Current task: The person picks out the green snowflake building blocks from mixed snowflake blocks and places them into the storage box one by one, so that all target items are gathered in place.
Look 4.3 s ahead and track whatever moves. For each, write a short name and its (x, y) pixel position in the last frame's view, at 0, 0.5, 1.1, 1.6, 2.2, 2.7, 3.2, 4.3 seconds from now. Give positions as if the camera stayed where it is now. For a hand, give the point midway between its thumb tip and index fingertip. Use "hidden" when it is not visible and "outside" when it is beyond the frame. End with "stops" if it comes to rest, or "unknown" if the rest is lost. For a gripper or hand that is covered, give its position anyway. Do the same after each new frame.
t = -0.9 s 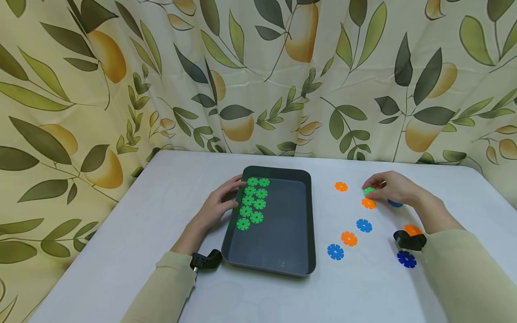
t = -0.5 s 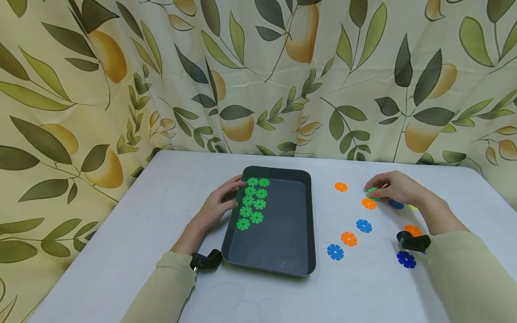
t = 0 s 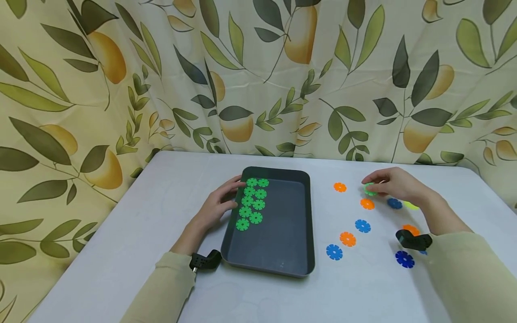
green snowflake block: (370, 189) (360, 190) (341, 189) (320, 193) (292, 200) (274, 208) (266, 220) (255, 233)
right hand: (372, 187) (363, 187) (344, 187) (324, 190) (297, 197) (279, 205) (270, 218) (267, 222)

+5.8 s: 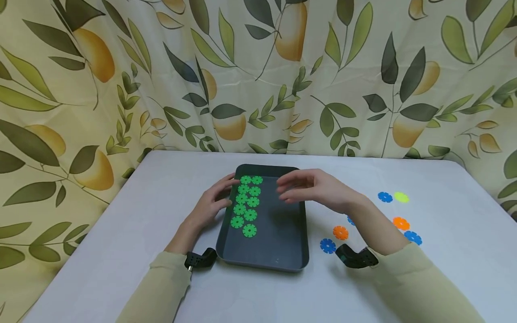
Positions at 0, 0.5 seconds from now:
right hand: (292, 189) (322, 185)

